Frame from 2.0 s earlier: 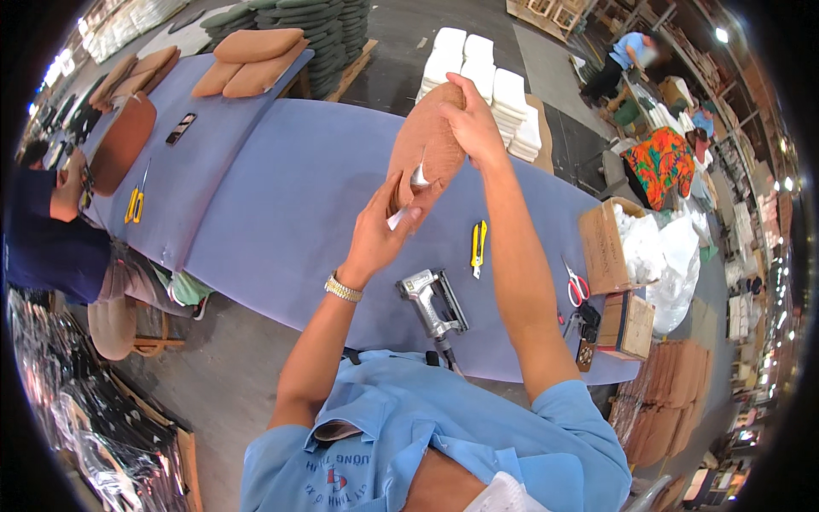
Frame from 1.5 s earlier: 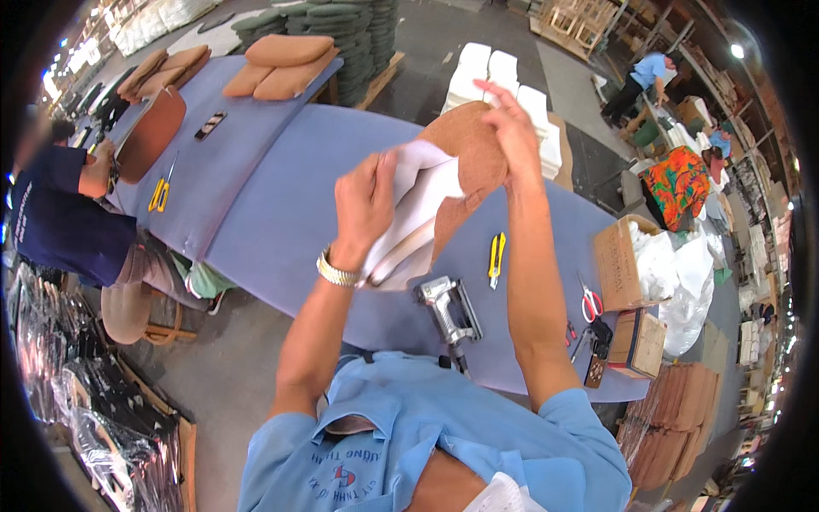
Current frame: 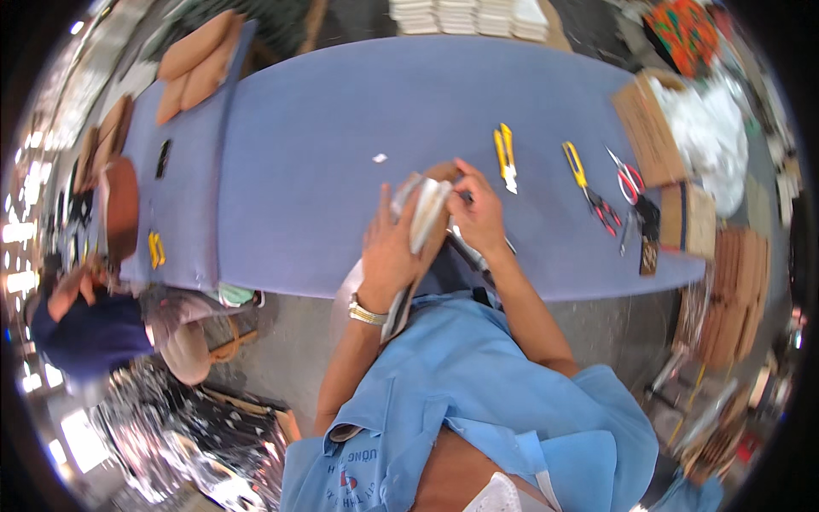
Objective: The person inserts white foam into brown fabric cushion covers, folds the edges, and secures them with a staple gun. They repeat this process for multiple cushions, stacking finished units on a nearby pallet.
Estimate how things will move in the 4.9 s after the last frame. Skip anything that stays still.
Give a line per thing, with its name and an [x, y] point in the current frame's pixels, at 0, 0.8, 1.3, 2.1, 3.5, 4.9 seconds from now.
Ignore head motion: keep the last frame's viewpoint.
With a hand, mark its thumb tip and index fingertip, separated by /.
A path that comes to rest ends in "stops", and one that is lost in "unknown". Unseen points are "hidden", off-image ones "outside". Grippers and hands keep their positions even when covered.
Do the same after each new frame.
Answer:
brown fabric cushion with white lining: [420, 243] [418, 252] [426, 259] [428, 257] [421, 261] [405, 254]
left hand: [432, 236]/[418, 186] [427, 237]/[422, 180] [440, 221]/[446, 172] [435, 227]/[449, 189] [444, 235]/[458, 195] [453, 201]/[450, 167]
right hand: [451, 192]/[456, 191] [461, 197]/[456, 201] [457, 191]/[467, 195] [466, 194]/[467, 209] [469, 198]/[467, 219] [463, 192]/[454, 207]

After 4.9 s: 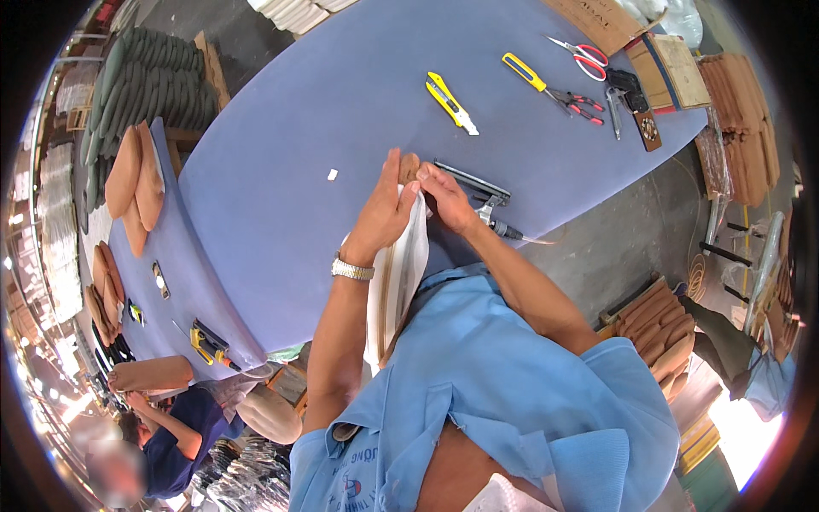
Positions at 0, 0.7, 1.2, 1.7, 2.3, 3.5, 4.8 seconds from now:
brown fabric cushion with white lining: [398, 259] [404, 258] [403, 251] [399, 243] [398, 236] [397, 235] [401, 243]
silver pneumatic staple gun: [473, 196] [469, 196] [480, 187] [451, 185] [452, 193] [456, 196] [512, 211]
left hand: [413, 184]/[394, 151] [417, 190]/[391, 159] [424, 194]/[397, 162] [421, 203]/[398, 164] [423, 207]/[403, 162] [418, 203]/[403, 164] [414, 193]/[391, 165]
right hand: [418, 169]/[419, 188] [447, 222]/[443, 188] [480, 213]/[467, 167] [465, 217]/[445, 172] [463, 222]/[441, 176] [460, 221]/[441, 171] [435, 123]/[441, 119]

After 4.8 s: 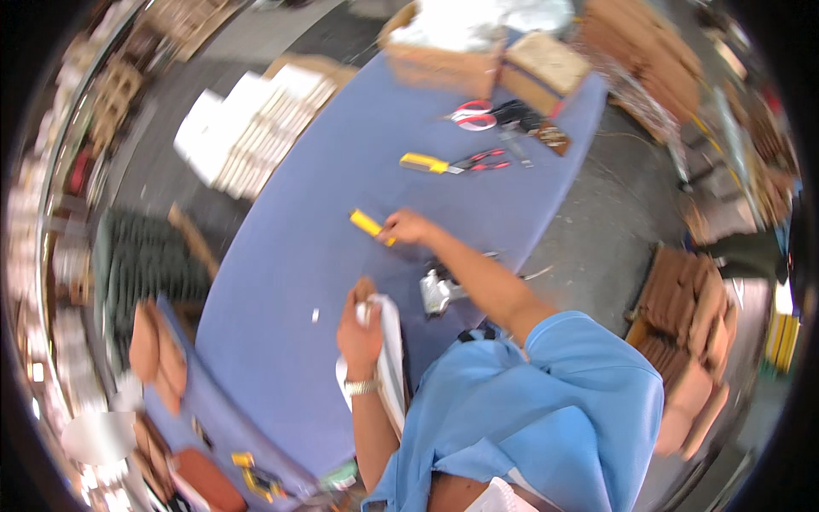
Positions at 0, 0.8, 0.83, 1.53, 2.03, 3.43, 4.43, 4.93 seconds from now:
brown fabric cushion with white lining: [381, 352] [357, 381] [357, 382] [380, 375] [384, 375] [386, 371] [389, 372] [360, 370]
yellow utility knife: [372, 228] [301, 349] [301, 351] [320, 360] [335, 349] [376, 336] [380, 352] [354, 380]
left hand: [374, 310]/[349, 295] [295, 353]/[296, 330] [296, 355]/[292, 335] [333, 359]/[318, 343] [353, 352]/[333, 332] [381, 351]/[371, 322] [383, 367]/[371, 337] [368, 384]/[340, 375]
right hand: [374, 244]/[380, 237] [319, 332]/[304, 312] [318, 330]/[305, 307] [384, 321]/[390, 305] [395, 319]/[394, 312] [391, 313]/[396, 311] [397, 312]/[405, 313] [380, 331]/[384, 324]

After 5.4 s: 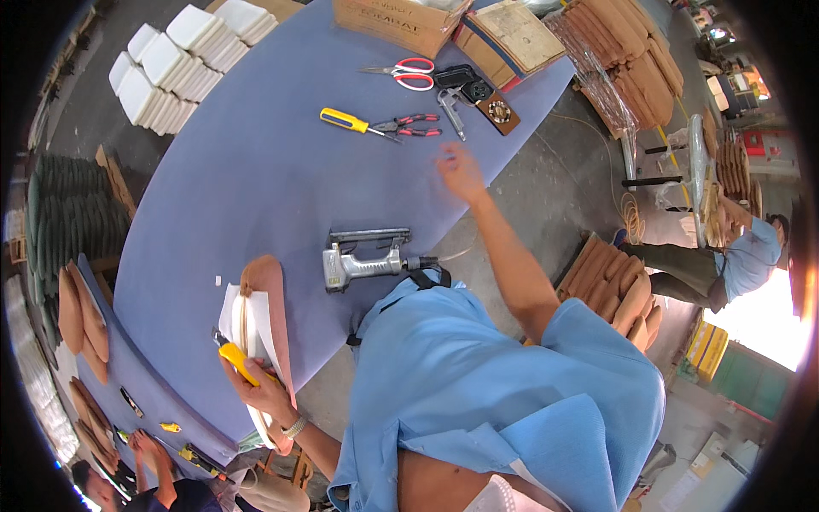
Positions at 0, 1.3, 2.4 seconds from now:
brown fabric cushion with white lining: [260, 339] [262, 353] [298, 342]
yellow utility knife: [237, 360] [246, 355] [270, 314]
left hand: [245, 360]/[223, 353] [255, 359]/[238, 353] [276, 329]/[259, 302]
right hand: [434, 164]/[440, 147] [389, 112]/[384, 104] [305, 267]/[309, 266]

